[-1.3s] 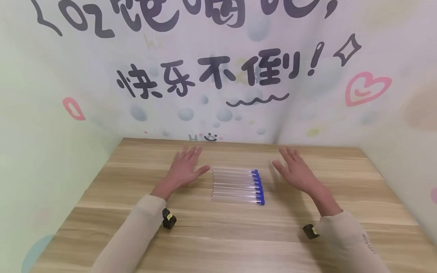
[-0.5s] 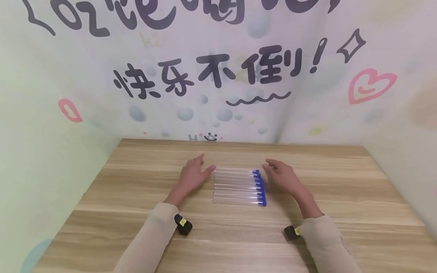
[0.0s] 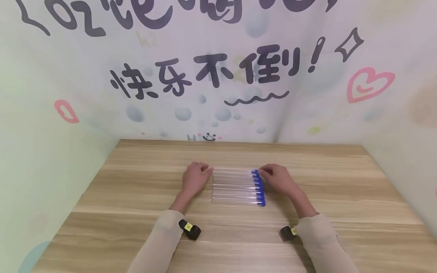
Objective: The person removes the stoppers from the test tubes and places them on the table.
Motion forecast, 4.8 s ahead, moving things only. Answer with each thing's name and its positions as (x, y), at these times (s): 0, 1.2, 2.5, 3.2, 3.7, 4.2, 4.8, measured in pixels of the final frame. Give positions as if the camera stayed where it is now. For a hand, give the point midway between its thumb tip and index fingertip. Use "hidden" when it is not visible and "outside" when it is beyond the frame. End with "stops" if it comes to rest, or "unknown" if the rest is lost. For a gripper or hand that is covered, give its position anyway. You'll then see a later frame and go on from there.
clear test tube: (234, 171) (233, 165) (236, 163) (237, 162) (237, 162) (235, 161) (233, 162)
blue stopper: (255, 171) (257, 165) (257, 162) (259, 160) (258, 160) (258, 160) (263, 160)
left hand: (209, 167) (211, 166) (217, 163) (219, 163) (218, 163) (216, 162) (214, 161)
right hand: (259, 170) (259, 170) (255, 162) (258, 160) (257, 160) (257, 160) (263, 160)

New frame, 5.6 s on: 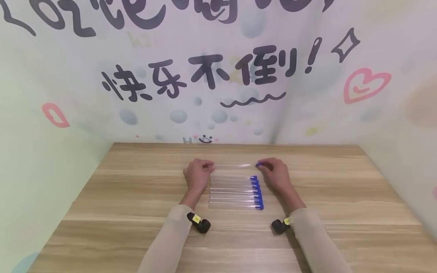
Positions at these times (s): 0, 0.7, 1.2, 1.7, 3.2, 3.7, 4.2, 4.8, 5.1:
clear test tube: (231, 177) (231, 177) (231, 177) (231, 177) (231, 177) (231, 176) (232, 171) (234, 169) (236, 168)
blue stopper: (254, 177) (254, 177) (254, 177) (254, 177) (254, 177) (255, 176) (255, 170) (257, 169) (259, 167)
left hand: (213, 164) (212, 163) (211, 163) (208, 168) (210, 175) (211, 174) (211, 169) (214, 168) (218, 168)
right hand: (259, 164) (258, 163) (261, 162) (261, 168) (256, 177) (256, 176) (256, 169) stops

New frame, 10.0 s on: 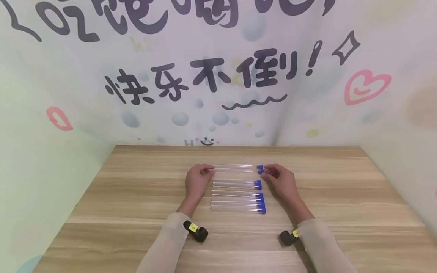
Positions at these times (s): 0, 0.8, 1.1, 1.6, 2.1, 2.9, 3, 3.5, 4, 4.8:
left hand: (214, 169) (214, 170) (215, 172) (213, 176) (213, 179) (212, 181) (212, 181) (213, 181) (214, 180) (214, 177)
right hand: (263, 170) (265, 170) (262, 175) (260, 179) (259, 180) (259, 182) (258, 182) (258, 182) (259, 181) (259, 177)

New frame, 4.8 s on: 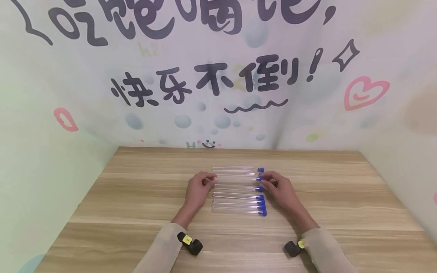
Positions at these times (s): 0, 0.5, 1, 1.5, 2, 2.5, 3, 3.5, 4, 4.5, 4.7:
blue stopper: (259, 179) (260, 177) (261, 176) (262, 175) (261, 176) (260, 177) (266, 173) (265, 177) (262, 180) stops

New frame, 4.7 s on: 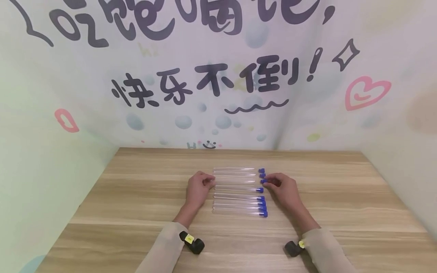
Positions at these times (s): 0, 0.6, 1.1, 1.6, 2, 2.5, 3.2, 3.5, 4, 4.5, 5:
blue stopper: (260, 190) (260, 190) (260, 190) (260, 190) (260, 190) (260, 189) (261, 186) (262, 182) stops
left hand: (214, 180) (215, 179) (213, 178) (213, 182) (214, 186) (215, 188) (215, 183) (215, 181) (217, 182) (219, 184) (221, 187)
right hand: (264, 181) (264, 181) (266, 178) (265, 182) (262, 187) (261, 190) (262, 186) (263, 183) stops

